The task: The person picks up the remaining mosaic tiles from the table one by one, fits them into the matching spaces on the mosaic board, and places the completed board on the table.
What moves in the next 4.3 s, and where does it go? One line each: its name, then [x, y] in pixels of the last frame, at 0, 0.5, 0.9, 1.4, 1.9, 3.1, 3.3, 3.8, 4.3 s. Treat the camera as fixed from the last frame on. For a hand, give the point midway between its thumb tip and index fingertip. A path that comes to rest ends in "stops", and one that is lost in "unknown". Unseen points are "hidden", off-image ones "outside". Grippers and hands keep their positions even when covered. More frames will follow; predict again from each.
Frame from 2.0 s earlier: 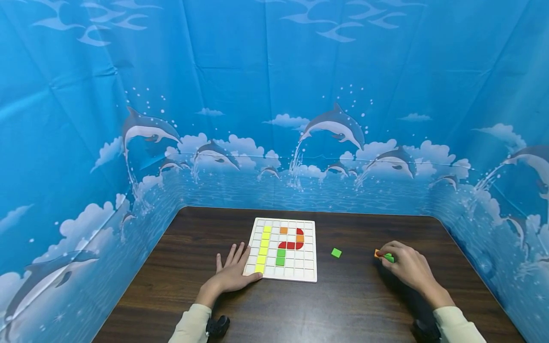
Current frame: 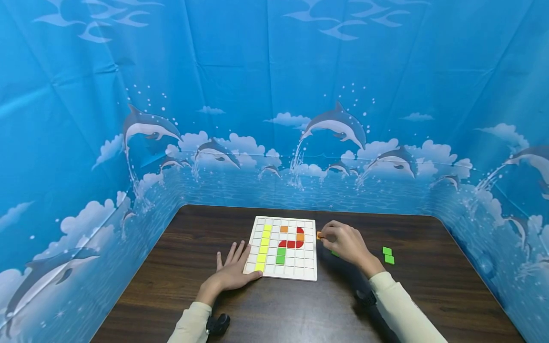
orange square tile: [321, 235] [309, 234] [300, 236] [295, 232] stops
right hand: [314, 241] [303, 238] [297, 237] [290, 234] [286, 232] [289, 232] [292, 234] [306, 236] [322, 245]

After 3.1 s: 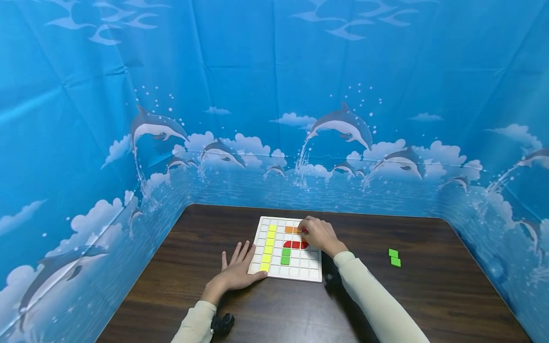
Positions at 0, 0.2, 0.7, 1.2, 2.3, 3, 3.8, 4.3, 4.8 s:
green square tile: hidden hidden hidden hidden [341, 254] [337, 257] [311, 264] [296, 265] [287, 268]
right hand: [294, 232] [296, 235] [311, 237] [327, 246] [335, 257] [331, 259] [304, 264] [288, 267] [279, 269]

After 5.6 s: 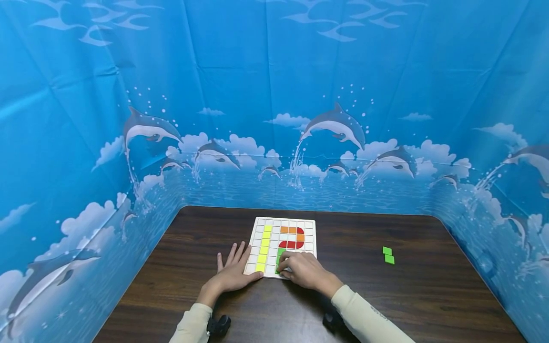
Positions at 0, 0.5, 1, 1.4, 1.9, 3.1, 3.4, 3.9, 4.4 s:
right hand: [273, 274] [274, 274] [280, 270] [294, 267] [317, 260] [379, 260] [383, 263] stops

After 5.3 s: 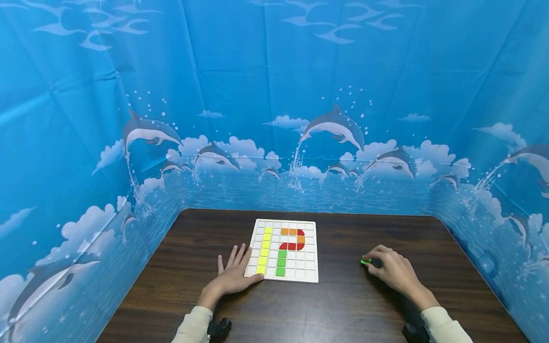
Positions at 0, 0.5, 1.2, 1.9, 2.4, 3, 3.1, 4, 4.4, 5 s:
green square tile: [365, 262] [352, 261] [326, 262] [306, 267] [295, 269] [291, 271] stops
right hand: [359, 264] [345, 263] [318, 264] [299, 268] [289, 271] [284, 275] [285, 275] [286, 276] [288, 275] [302, 269]

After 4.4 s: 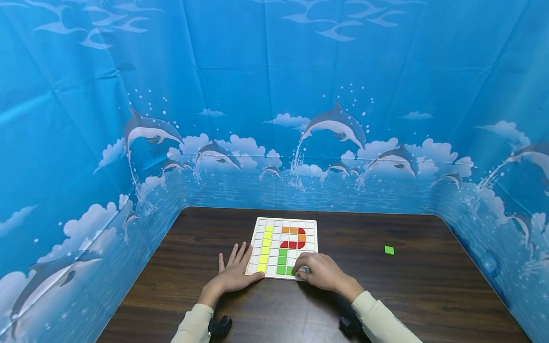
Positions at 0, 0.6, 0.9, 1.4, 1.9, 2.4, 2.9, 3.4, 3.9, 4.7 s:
right hand: [288, 274] [302, 268] [313, 265] [338, 257] [359, 252] [373, 249] [379, 250] [384, 255] [383, 256] [377, 256]

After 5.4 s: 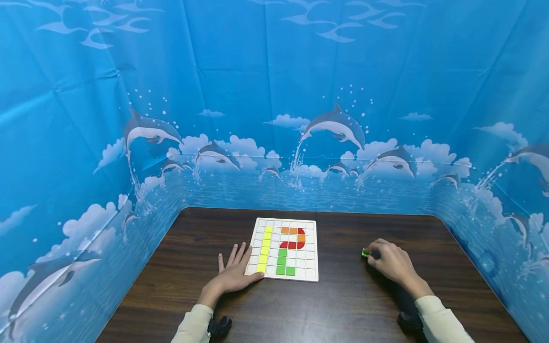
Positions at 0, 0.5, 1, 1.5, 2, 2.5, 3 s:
green square tile: [366, 253] [352, 253] [335, 254] [322, 256] [312, 260] [304, 267] [301, 271]
right hand: [360, 257] [346, 257] [329, 257] [316, 260] [306, 264] [299, 268] [295, 274]

